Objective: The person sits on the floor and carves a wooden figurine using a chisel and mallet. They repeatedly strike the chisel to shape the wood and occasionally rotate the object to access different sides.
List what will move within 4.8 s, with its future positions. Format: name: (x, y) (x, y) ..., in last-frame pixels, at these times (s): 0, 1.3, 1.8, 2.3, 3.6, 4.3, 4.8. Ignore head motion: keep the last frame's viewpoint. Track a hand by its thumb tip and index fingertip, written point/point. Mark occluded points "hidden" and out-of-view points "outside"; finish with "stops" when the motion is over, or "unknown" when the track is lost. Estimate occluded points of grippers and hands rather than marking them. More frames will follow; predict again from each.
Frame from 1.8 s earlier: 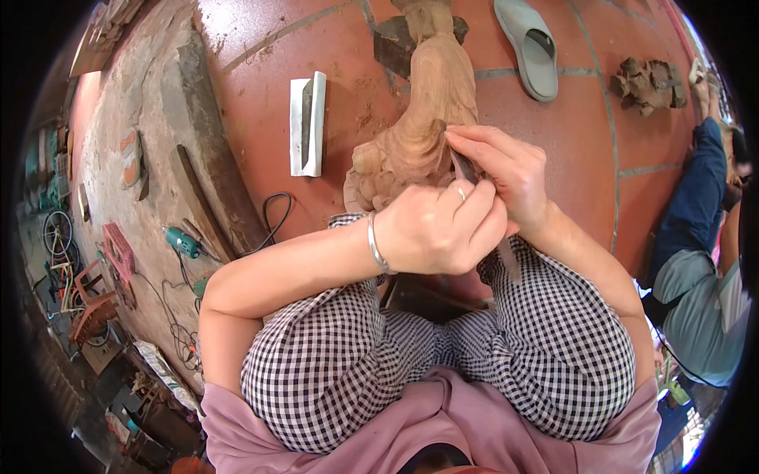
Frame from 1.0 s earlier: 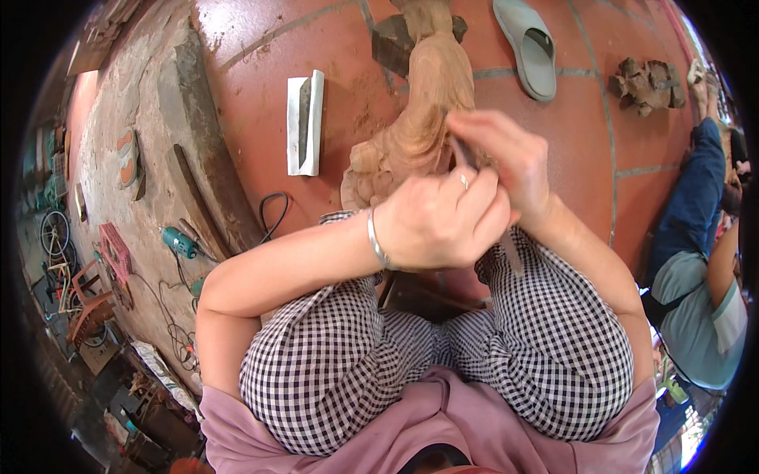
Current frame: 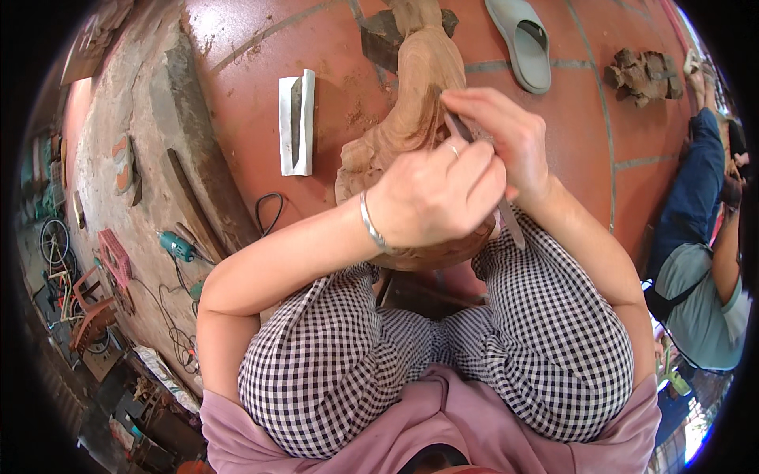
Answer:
flat metal carving blade: (484, 173) (525, 145) (515, 129) (522, 131) (550, 104) (511, 137) (498, 185)
left hand: (495, 198)/(484, 169) (464, 257)/(469, 244) (471, 257)/(471, 245) (472, 255)/(470, 244) (475, 252)/(471, 244) (501, 249)/(505, 243) (538, 240)/(535, 227)
right hand: (462, 143)/(450, 107) (466, 134)/(462, 117) (445, 132)/(453, 120) (446, 126)/(451, 119) (486, 89)/(485, 85) (476, 122)/(479, 107) (476, 159)/(466, 123)

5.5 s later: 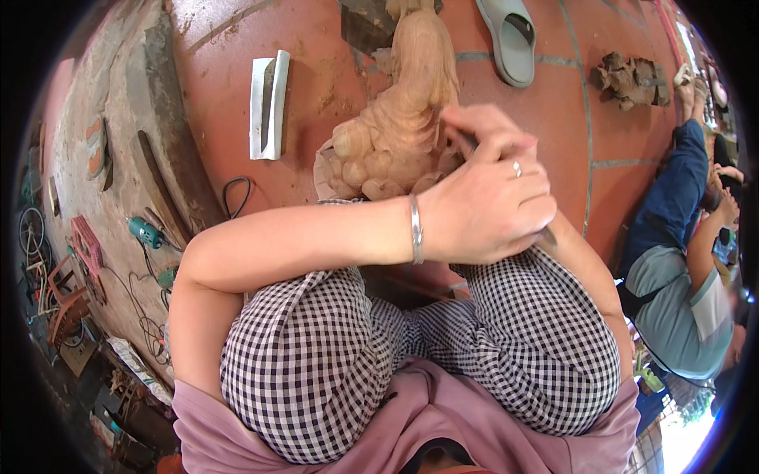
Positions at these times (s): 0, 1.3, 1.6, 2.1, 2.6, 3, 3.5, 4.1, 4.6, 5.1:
flat metal carving blade: (498, 178) (493, 170) (500, 180) (519, 128) (534, 102) (520, 119) (530, 115) (526, 121) (526, 119) (520, 108)
left hand: (524, 231)/(537, 212) (522, 224)/(539, 205) (524, 235)/(549, 213) (485, 276)/(490, 262) (488, 257)/(488, 245) stops
right hand: (460, 159)/(447, 113) (458, 149)/(452, 111) (463, 154)/(454, 122) (455, 120)/(457, 111) (460, 108)/(462, 106) (451, 112)/(453, 108) (448, 112)/(452, 109) (447, 115)/(452, 110) (451, 111)/(453, 111) (450, 110)/(451, 106)

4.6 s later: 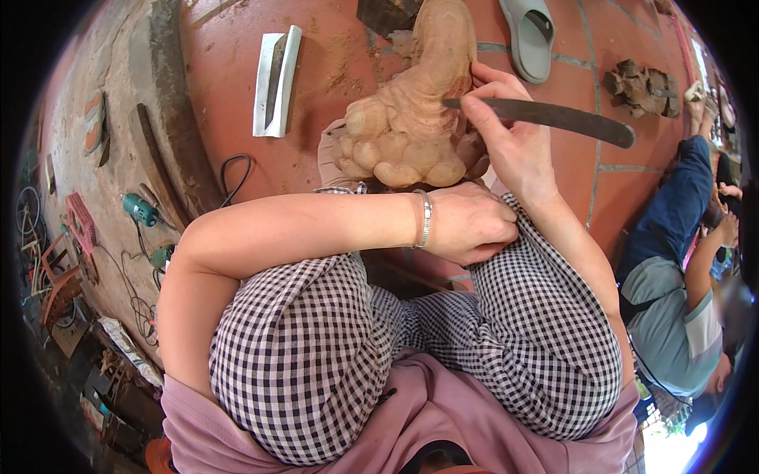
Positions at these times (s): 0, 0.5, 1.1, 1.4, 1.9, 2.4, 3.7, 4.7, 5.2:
flat metal carving blade: (542, 114) (537, 103) (531, 101) (536, 92) (538, 102) (561, 94) (542, 118) (453, 61) (388, 38)
left hand: (493, 251)/(493, 239) (495, 250)/(493, 238) (495, 250)/(493, 238) (495, 249)/(494, 238) (495, 250)/(494, 239) (494, 249)/(492, 237) (494, 249)/(495, 238) (500, 237)/(499, 226) (484, 244)/(490, 234)
right hand: (467, 99)/(468, 99) (466, 98)/(467, 94) (455, 103)/(463, 101) (462, 100)/(469, 92) (469, 98)/(472, 96) (486, 88)/(491, 79) (473, 108)/(476, 105) (439, 105)/(431, 89) (432, 109)/(414, 95)

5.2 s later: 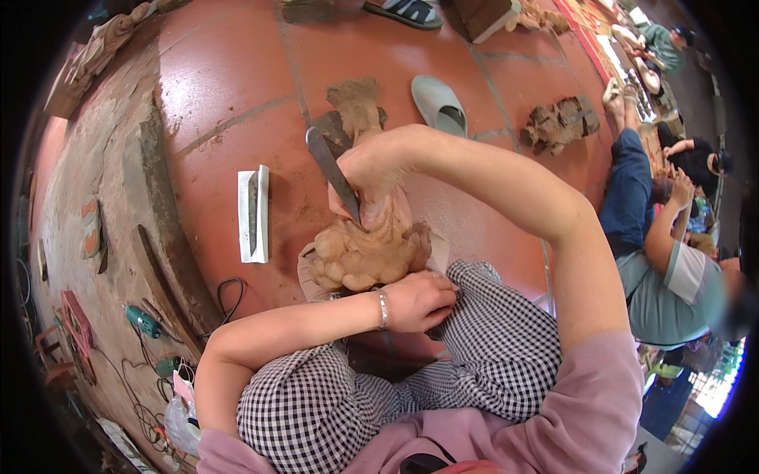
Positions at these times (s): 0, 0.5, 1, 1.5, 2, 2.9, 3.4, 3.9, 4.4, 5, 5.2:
flat metal carving blade: (334, 175) (313, 170) (309, 170) (321, 171) (337, 160) (342, 159) (338, 160) (341, 161) (340, 178) (370, 152) (408, 176)
right hand: (375, 224)/(361, 216) (349, 226)/(348, 211) (348, 224)/(344, 208) (364, 226)/(358, 203) (367, 225)/(359, 210) (363, 225)/(354, 211) (362, 225)/(360, 212) (359, 233)/(359, 217) (362, 232)/(357, 220) (356, 214)/(359, 204) (388, 235)/(386, 225)

